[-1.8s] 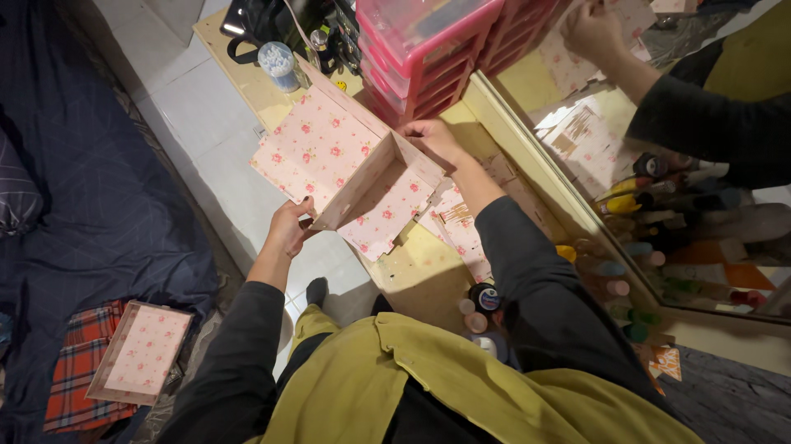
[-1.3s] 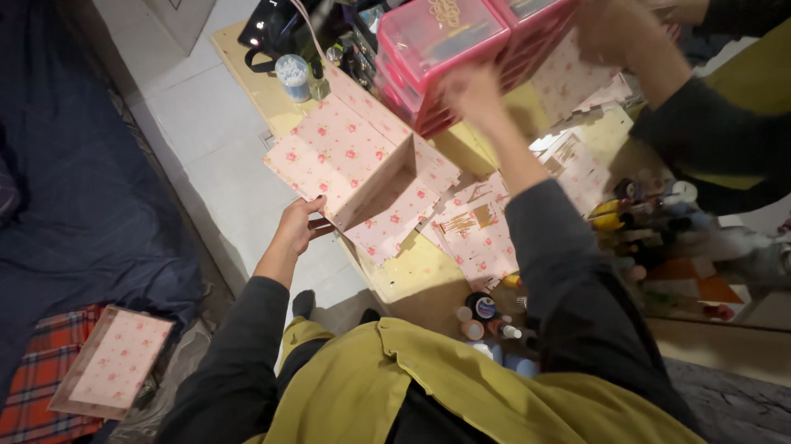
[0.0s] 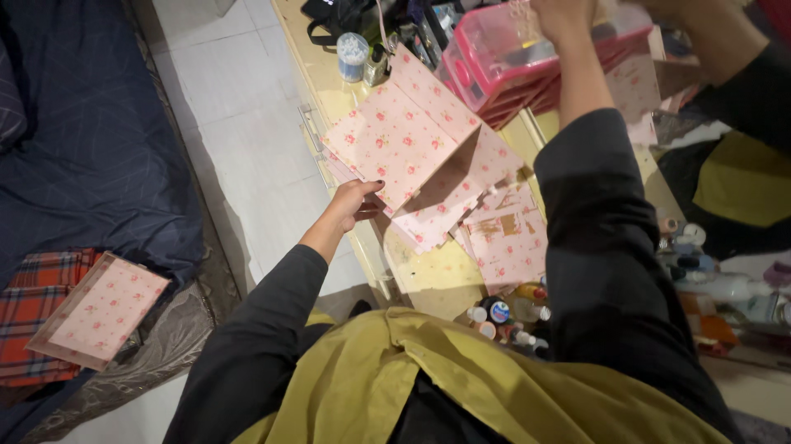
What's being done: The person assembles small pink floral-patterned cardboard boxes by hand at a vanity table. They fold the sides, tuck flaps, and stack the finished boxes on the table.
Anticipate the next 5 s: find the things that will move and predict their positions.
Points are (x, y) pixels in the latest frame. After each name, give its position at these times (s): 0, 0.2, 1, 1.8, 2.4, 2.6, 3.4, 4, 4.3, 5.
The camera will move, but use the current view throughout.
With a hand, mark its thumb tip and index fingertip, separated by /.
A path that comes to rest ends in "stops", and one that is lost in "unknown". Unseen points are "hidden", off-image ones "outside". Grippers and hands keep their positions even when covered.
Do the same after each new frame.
pink floral cardboard organizer box: (417, 146) (418, 141) (434, 152) (423, 151) (423, 149) (436, 148) (432, 142) (423, 144) (444, 139) (462, 160)
left hand: (380, 184)/(380, 189) (381, 182)/(381, 187) (400, 190)/(401, 196) (394, 188)/(399, 191) (402, 187)/(406, 197) (410, 191)/(408, 202) (406, 182)/(405, 191) (395, 187)/(397, 193) (411, 181)/(410, 187) (438, 197)/(438, 205)

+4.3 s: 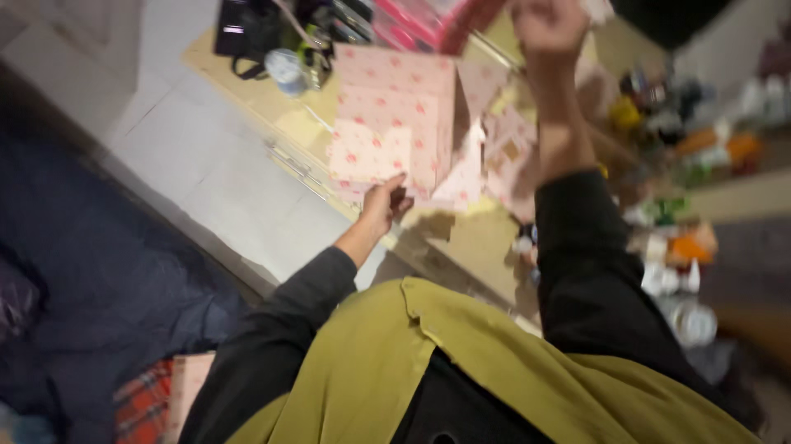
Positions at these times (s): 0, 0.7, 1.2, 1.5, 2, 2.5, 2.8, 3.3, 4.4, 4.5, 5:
pink floral cardboard organizer box: (408, 123) (433, 132) (429, 132) (428, 133) (429, 133) (427, 133) (426, 134) (428, 139) (411, 137) (401, 139) (382, 153)
left hand: (400, 177)/(401, 182) (432, 178)/(435, 184) (429, 176)/(433, 181) (430, 181)/(433, 184) (428, 179)/(429, 182) (426, 179)/(425, 184) (427, 181)/(427, 184) (429, 186)/(435, 187) (352, 172)/(354, 170) (342, 177)/(345, 177) (334, 188)/(335, 187)
right hand: (520, 12)/(529, 22) (465, 181)/(466, 176) (465, 177)/(462, 171) (466, 175)/(462, 169) (463, 181)/(457, 175) (446, 193)/(442, 183) (448, 195)/(443, 186) (488, 203)/(481, 195) (492, 203)/(497, 168) (493, 205)/(492, 165) (456, 149)/(456, 135)

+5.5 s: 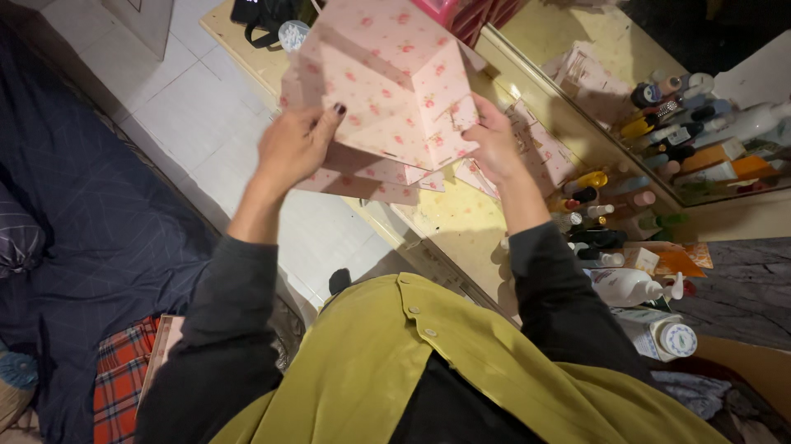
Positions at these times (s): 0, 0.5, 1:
pink floral cardboard organizer box: (383, 99) (426, 93) (436, 108)
left hand: (332, 121)/(323, 137) (352, 92)/(336, 66) (394, 89)/(378, 28)
right hand: (464, 134)/(461, 93) (490, 162)/(485, 128) (492, 169)/(490, 149)

